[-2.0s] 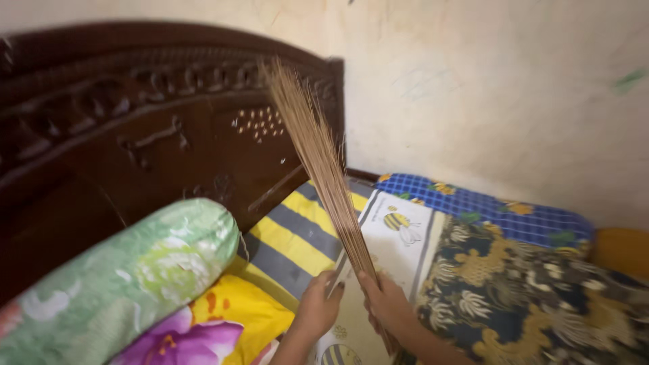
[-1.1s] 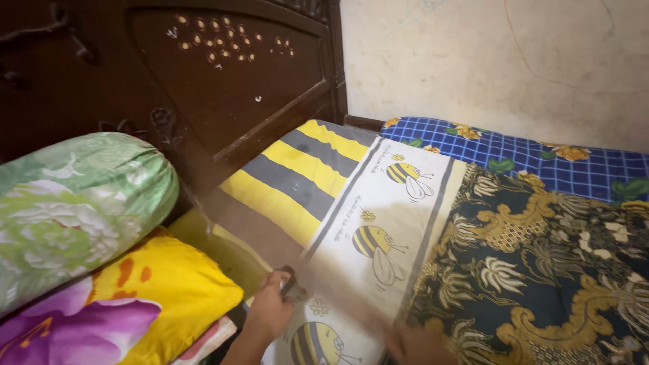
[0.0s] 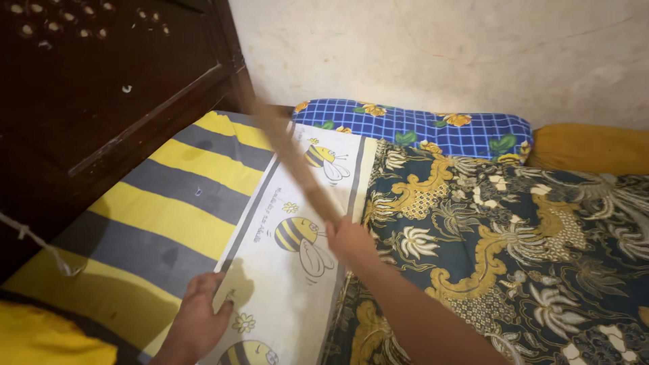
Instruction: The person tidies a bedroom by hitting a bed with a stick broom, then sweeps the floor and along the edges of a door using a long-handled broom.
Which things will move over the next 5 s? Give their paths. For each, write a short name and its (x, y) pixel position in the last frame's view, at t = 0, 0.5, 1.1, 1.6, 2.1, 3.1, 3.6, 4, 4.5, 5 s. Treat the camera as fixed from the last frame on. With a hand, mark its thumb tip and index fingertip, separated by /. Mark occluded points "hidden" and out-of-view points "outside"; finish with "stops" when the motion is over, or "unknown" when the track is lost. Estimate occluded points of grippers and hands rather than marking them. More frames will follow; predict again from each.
brown stick broom: (291, 157) (299, 159) (370, 165) (261, 102) hidden hidden hidden hidden hidden hidden
left hand: (228, 302)/(222, 273) (238, 302)/(230, 269) (251, 307)/(248, 273) outside/(79, 298) unknown
right hand: (330, 226)/(342, 231) (329, 220)/(344, 226) (378, 203)/(394, 216) (253, 202)/(247, 238) unknown

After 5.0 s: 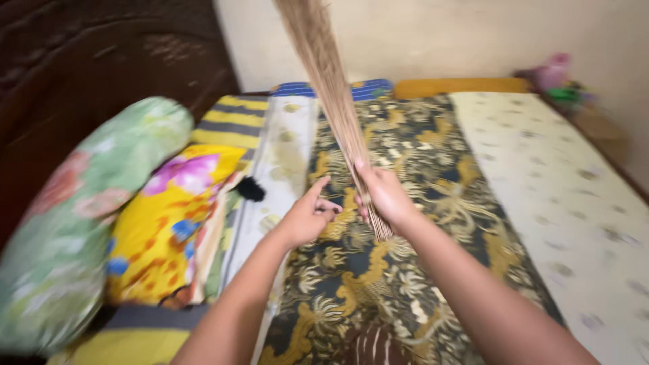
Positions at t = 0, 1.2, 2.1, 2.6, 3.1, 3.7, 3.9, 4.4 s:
brown stick broom: (337, 106) (539, 320) outside (533, 282) (591, 204) (611, 215) (548, 166) (604, 164)
left hand: (333, 214)/(327, 178) outside outside (556, 316)/(533, 298) (512, 270)/(505, 246) (505, 267)/(495, 241) (494, 253)/(482, 229) (492, 235)/(479, 214)
right hand: (359, 160)/(355, 184) outside outside outside (587, 274)/(593, 269) (601, 255)/(610, 263) (564, 224)/(564, 222) (606, 194)/(609, 205)

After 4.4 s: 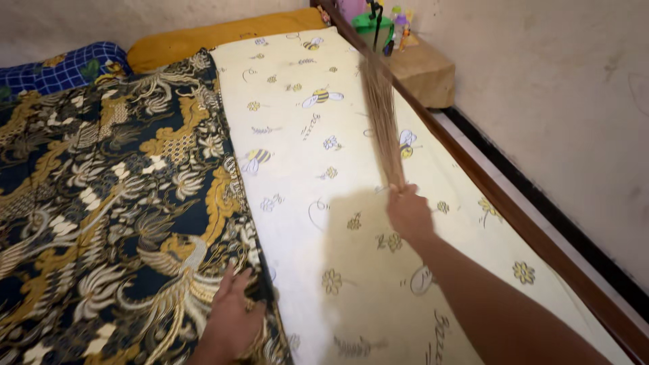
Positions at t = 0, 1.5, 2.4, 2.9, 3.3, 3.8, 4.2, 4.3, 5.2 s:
brown stick broom: (386, 142) (462, 174) (513, 232) (323, 174) outside hidden hidden hidden hidden
left hand: (261, 306)/(246, 269) (322, 270)/(312, 229) (380, 316)/(372, 283) outside/(310, 312) outside unknown
right hand: (394, 187)/(405, 196) (463, 221)/(474, 238) (529, 320)/(539, 331) outside outside unknown

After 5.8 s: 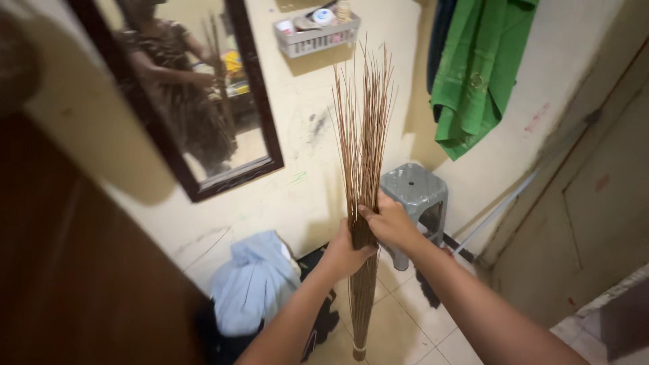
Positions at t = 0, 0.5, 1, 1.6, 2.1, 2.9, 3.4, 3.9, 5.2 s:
brown stick broom: (362, 208) (368, 167) (369, 146) (368, 154) (358, 195) stops
long-handled broom with black bristles: (487, 220) (487, 220) (487, 220) (487, 220) (487, 220) (509, 192) (531, 183) (462, 235) (420, 294)
left hand: (373, 248)/(355, 221) (371, 195)/(363, 173) (369, 163)/(360, 148) (367, 167)/(360, 155) (443, 169)/(443, 161) (483, 178)/(484, 171) (535, 169)/(536, 171) (479, 230)/(480, 235) (432, 290)/(436, 296)
right hand: (361, 206)/(364, 190) (369, 152)/(375, 153) (370, 145)/(373, 153) (372, 148)/(374, 151) (463, 163)/(464, 169) (548, 142)/(543, 148) (555, 103)/(546, 119) (501, 181)/(487, 187) (446, 234)/(430, 250)

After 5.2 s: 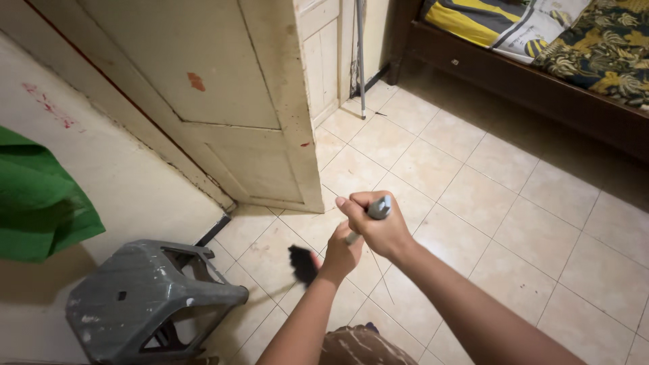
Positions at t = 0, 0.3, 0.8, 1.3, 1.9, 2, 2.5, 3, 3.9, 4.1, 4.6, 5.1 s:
long-handled broom with black bristles: (345, 243) (366, 214) (366, 266) (353, 217) (461, 215) (481, 237) (414, 229) (448, 214) (453, 226) (488, 223) (542, 263) (474, 217)
left hand: (361, 229)/(363, 225) (388, 214)/(387, 222) (380, 265)/(387, 270) (373, 196)/(382, 201) (485, 190)/(503, 197) (505, 222)/(513, 233) (425, 217)/(421, 222) (465, 207)/(467, 208) (486, 224)/(485, 224) (520, 217)/(527, 219) (637, 272)/(640, 255) (508, 211)/(513, 212)
right hand: (339, 201)/(367, 225) (416, 186)/(407, 205) (401, 199)/(398, 236) (358, 178)/(381, 195) (574, 10)/(538, 74) (581, 51)/(535, 116) (455, 141)/(449, 181) (630, 117)/(582, 157) (606, 200)/(602, 219) outside outside outside

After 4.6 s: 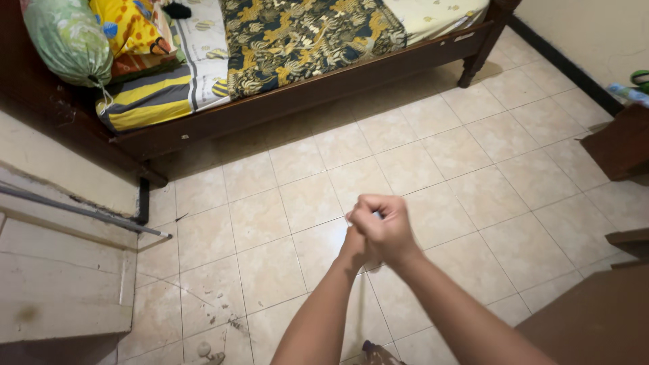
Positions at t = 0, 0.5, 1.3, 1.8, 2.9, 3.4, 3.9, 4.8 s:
long-handled broom with black bristles: (365, 238) (310, 239) (317, 133) (262, 128) (233, 79) (214, 42) (180, 86) (162, 90)
left hand: (391, 230)/(382, 214) (313, 243)/(317, 239) (334, 138)/(338, 144) (275, 148)/(276, 148) (241, 90)/(245, 98) (230, 63)/(232, 66) (201, 101)/(200, 104) (171, 98)/(173, 97)
right hand: (356, 211)/(367, 226) (337, 204)/(352, 211) (300, 89)/(319, 96) (269, 70)/(282, 77) (223, 42)/(236, 41) (197, 3)/(213, 7) (161, 58)/(180, 58) (110, 64)/(136, 72)

